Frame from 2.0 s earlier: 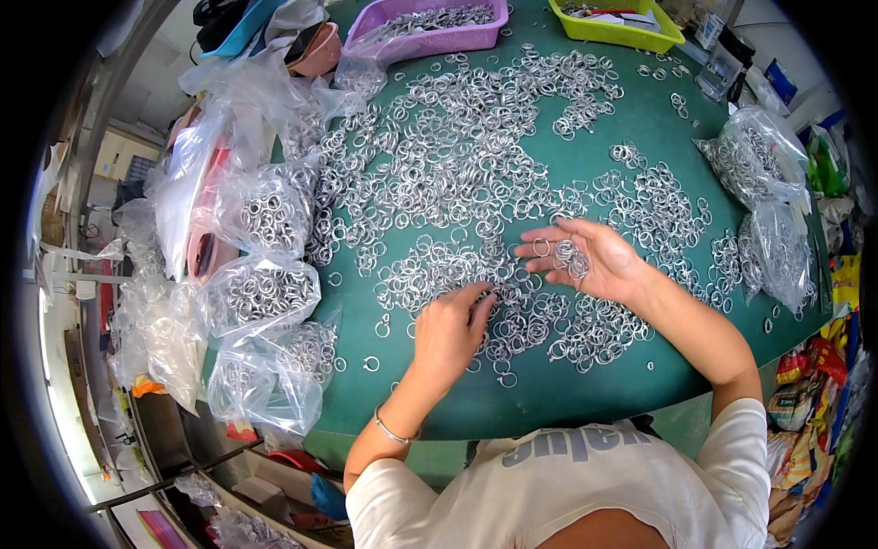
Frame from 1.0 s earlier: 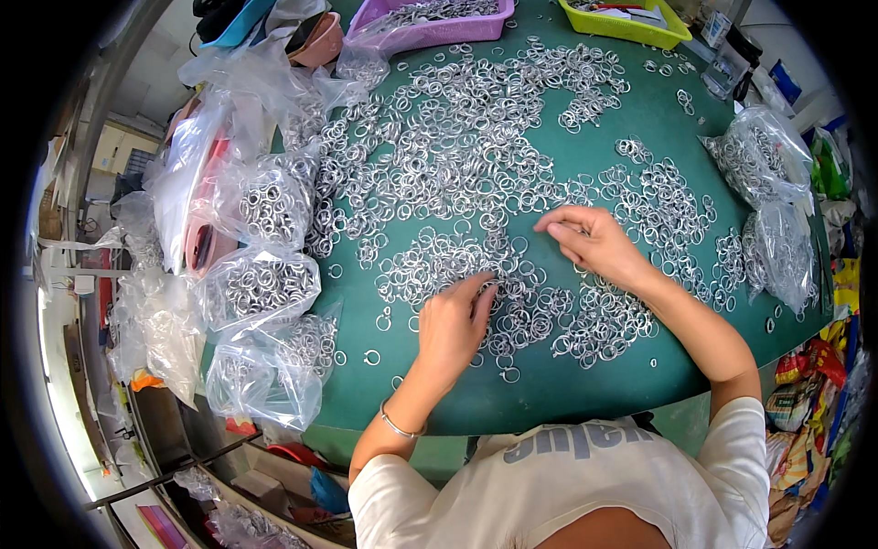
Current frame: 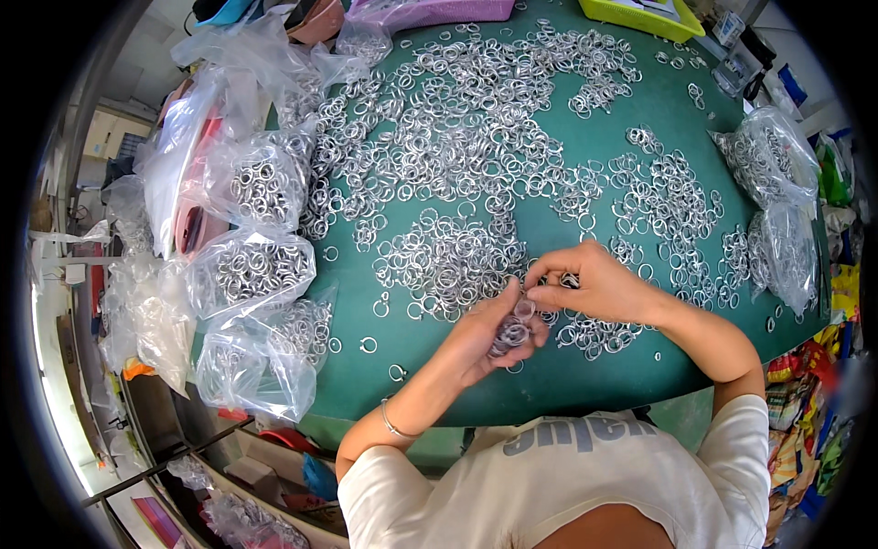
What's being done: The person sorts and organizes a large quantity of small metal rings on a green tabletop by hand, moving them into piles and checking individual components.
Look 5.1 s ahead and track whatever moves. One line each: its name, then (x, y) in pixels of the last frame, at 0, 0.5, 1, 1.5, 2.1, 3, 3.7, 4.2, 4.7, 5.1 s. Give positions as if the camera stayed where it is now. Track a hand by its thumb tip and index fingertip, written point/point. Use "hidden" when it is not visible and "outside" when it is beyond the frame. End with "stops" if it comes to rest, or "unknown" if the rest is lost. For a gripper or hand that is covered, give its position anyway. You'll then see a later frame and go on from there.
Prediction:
bunch of silver metal rings: (568, 280) (585, 228) (572, 255) (607, 228) (582, 280) hidden hidden (579, 272) (567, 259) (558, 249)
bunch of silver metal rings: (513, 331) (509, 346) hidden hidden (500, 345) hidden hidden (465, 315) hidden hidden
left hand: (515, 281)/(542, 309) (527, 307)/(548, 315) (502, 295)/(497, 273) (455, 296)/(452, 276) (492, 286)/(544, 309) (498, 300)/(491, 275) (443, 273)/(437, 268) (486, 302)/(483, 291) (461, 272)/(444, 238) (485, 319)/(487, 290)
right hand: (537, 285)/(536, 277) (554, 235)/(555, 236) (548, 259)/(548, 252) (576, 232)/(578, 242) (550, 283)/(551, 293) (581, 249)/(575, 236) (520, 305)/(516, 293) (555, 253)/(548, 257) (491, 245)/(486, 232) (585, 220)/(578, 207)

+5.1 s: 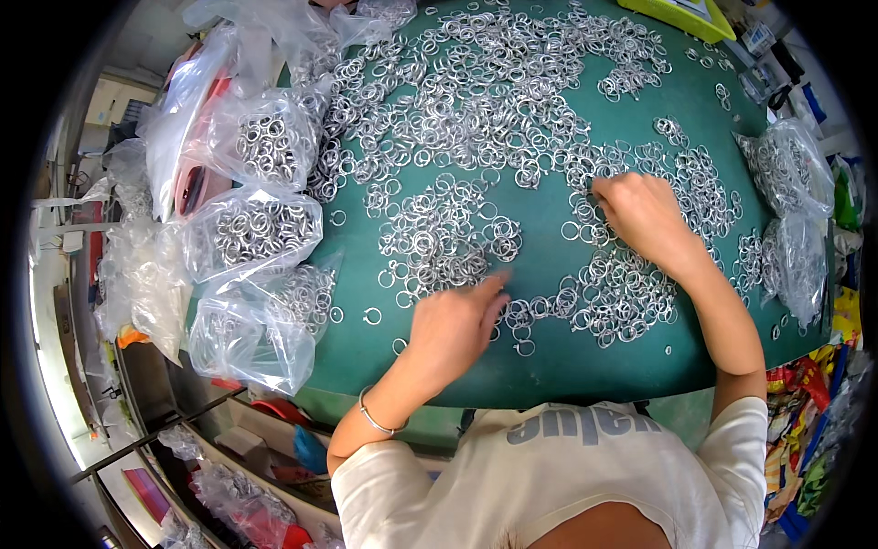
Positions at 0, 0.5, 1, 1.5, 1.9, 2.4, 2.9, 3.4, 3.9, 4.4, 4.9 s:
bunch of silver metal rings: (578, 231) (567, 217) (547, 218) (568, 226) (553, 275) (536, 274) (534, 279) (533, 291) (540, 294) (550, 292) (601, 300)
bunch of silver metal rings: hidden hidden hidden hidden (464, 338) (450, 330) (456, 337) (471, 328) (488, 318) (494, 308) (475, 317)
left hand: (497, 297)/(501, 267) (444, 307)/(452, 283) (457, 312)/(461, 288) (459, 305)/(458, 282) (476, 301)/(498, 298) (475, 311)/(470, 298) (486, 310)/(482, 293) (521, 306)/(526, 290) (515, 305)/(513, 288) (528, 303)/(529, 290) (544, 275)/(554, 278)
right hand: (605, 205)/(599, 190) (542, 227)/(542, 212) (526, 222)/(531, 210) (540, 206)/(539, 231) (542, 240)/(522, 260) (519, 225)/(492, 261) (533, 225)/(491, 255) (537, 235)/(492, 268) (543, 237)/(504, 269) (552, 237)/(511, 268) (578, 256)/(561, 273)

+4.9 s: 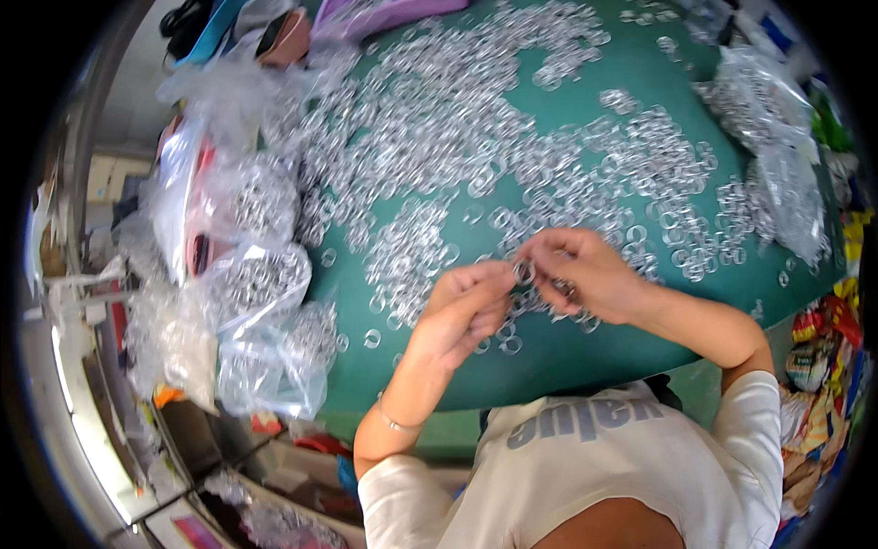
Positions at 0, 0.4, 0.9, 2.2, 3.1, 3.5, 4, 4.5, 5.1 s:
bunch of silver metal rings: (564, 287) (715, 158) (642, 205) hidden hidden hidden (522, 223) hidden hidden
bunch of silver metal rings: (457, 326) (448, 335) (438, 344) hidden hidden hidden hidden (407, 340) hidden
left hand: (503, 276)/(517, 276) (532, 267)/(537, 253) (459, 324)/(458, 309) (414, 334)/(401, 311) (455, 344)/(453, 315) (418, 334)/(410, 312) (420, 328)/(412, 311) (420, 319)/(414, 305) (429, 322)/(422, 310)
right hand: (530, 251)/(521, 270) (682, 146)/(678, 147) (607, 211)/(605, 215) (502, 243)/(498, 222) (462, 244)/(463, 233) (474, 278)/(452, 262) (493, 233)/(496, 226) (731, 159)/(733, 157) (817, 214)/(818, 215)

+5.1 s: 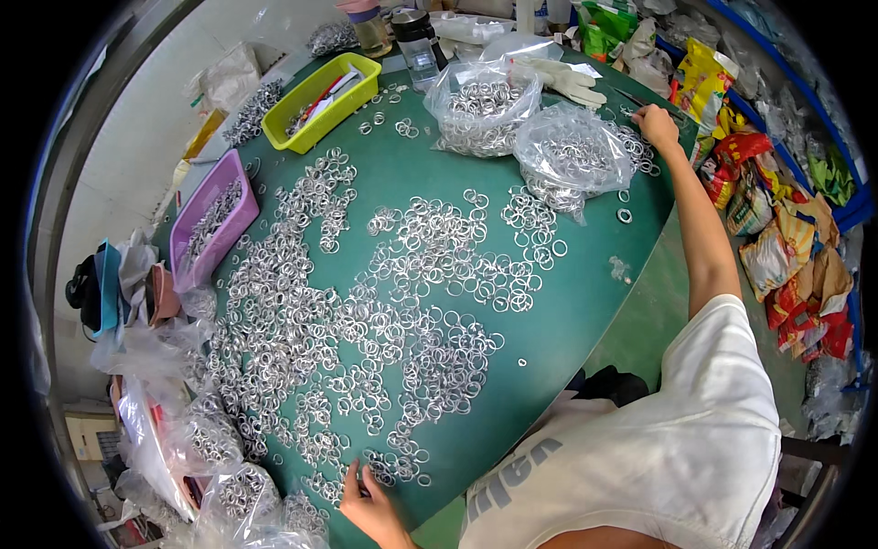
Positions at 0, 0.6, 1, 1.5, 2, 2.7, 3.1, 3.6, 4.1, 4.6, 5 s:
bunch of silver metal rings: hidden hidden hidden (374, 443) (387, 450) hidden hidden hidden hidden (317, 445) (328, 463)
bunch of silver metal rings: hidden hidden (392, 496) (405, 499) (399, 513) (390, 525) (394, 515) hidden hidden hidden (349, 508)
left hand: (363, 470)/(355, 464) (379, 493)/(364, 490) (387, 478)/(376, 471) (371, 492)/(375, 464) (369, 497)/(376, 477) (382, 504)/(371, 504) (387, 499)/(372, 497) (354, 500)/(346, 494) (360, 501)/(350, 499) (332, 484)/(321, 483) (331, 492)/(335, 485)
right hand: (633, 117)/(637, 116) (592, 83)/(596, 79) (391, 421)/(381, 411) (353, 451)/(364, 454) (371, 460)/(374, 460) (353, 413)/(345, 406) (355, 445)/(331, 435) (333, 456)/(328, 456) (340, 460)/(335, 455) (315, 465)/(319, 461) (329, 485)/(331, 482)

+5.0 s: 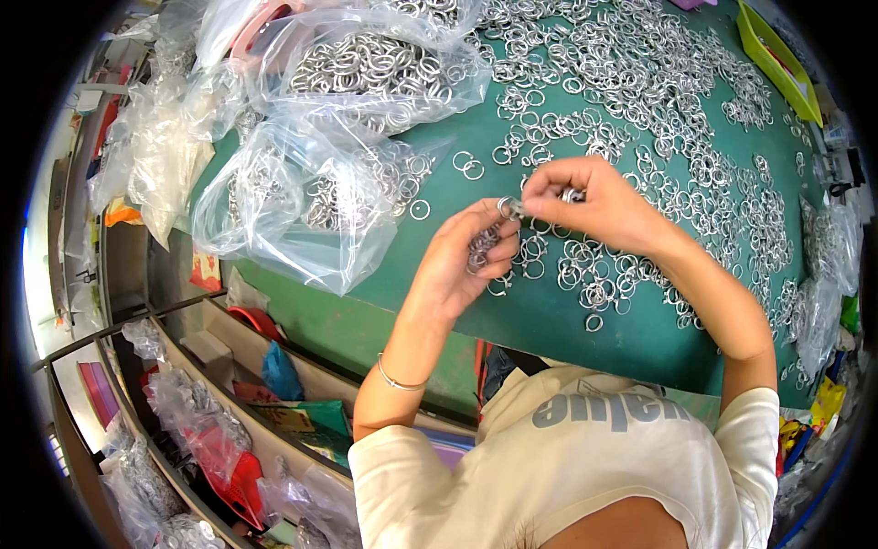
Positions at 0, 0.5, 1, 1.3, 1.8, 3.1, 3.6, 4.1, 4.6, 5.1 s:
bunch of silver metal rings: (572, 195) hidden hidden hidden (639, 119) hidden hidden hidden hidden hidden
bunch of silver metal rings: (483, 247) (487, 242) (504, 260) (467, 189) hidden (469, 218) (463, 258) hidden hidden hidden
left hand: (494, 209)/(510, 210) (475, 206)/(511, 200) (524, 208)/(545, 215) (508, 173)/(516, 172) (529, 122)/(528, 110) (507, 212)/(508, 206) (486, 250)/(482, 233) (500, 262)/(501, 252) (608, 286)/(622, 268) (615, 234)/(627, 217)
right hand: (527, 207)/(523, 206) (504, 154)/(507, 142) (548, 132)/(544, 109) (553, 139)/(560, 131) (636, 89)/(620, 97) (646, 143)/(651, 135) (619, 233)/(622, 222) (628, 297)/(622, 271) (669, 309)/(685, 282) (754, 333)/(762, 327)

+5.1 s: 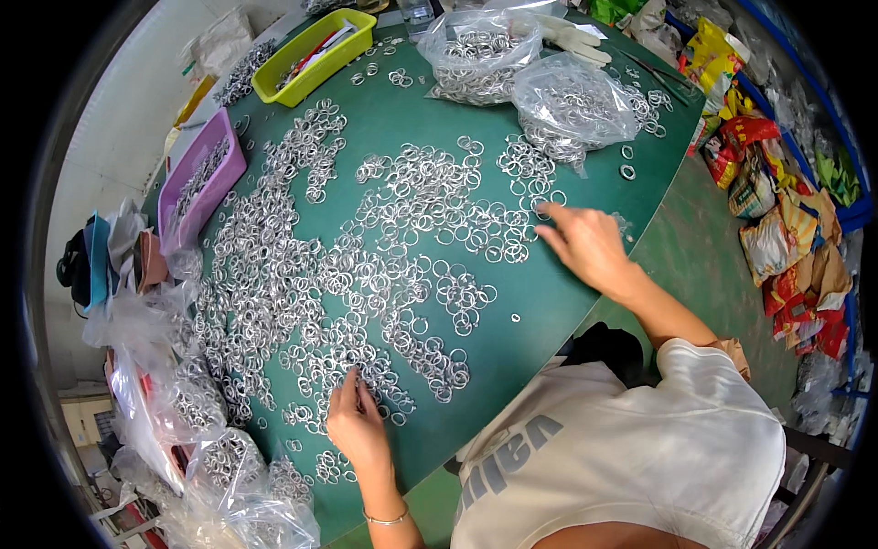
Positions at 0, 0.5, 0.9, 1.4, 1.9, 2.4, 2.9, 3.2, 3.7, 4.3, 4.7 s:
bunch of silver metal rings: hidden (523, 260) (535, 245) (550, 226) (562, 210) (569, 225) (560, 251) (554, 270) (548, 238) (536, 269) (616, 102)
bunch of silver metal rings: hidden (456, 330) (484, 317) (447, 322) (446, 327) (462, 324) (385, 393) (343, 428) (278, 539) (428, 362) (422, 366)
left hand: (363, 385)/(356, 368) (481, 308)/(485, 304) (482, 275)/(503, 284) (451, 285)/(465, 284) (459, 297)/(470, 285) (440, 278)/(478, 296) (501, 315)/(499, 312) (349, 401)/(349, 394) (261, 517)/(257, 512) (382, 344)/(407, 310) (375, 351)/(392, 312)
right hand: (542, 230)/(543, 212) (495, 267)/(498, 259) (533, 173)/(546, 160) (523, 282)/(507, 273) (546, 216)/(548, 203) (545, 230)/(549, 212) (509, 293)/(503, 283) (526, 243)/(531, 267) (522, 202)/(519, 233) (537, 229)/(494, 248) (629, 76)/(588, 71)

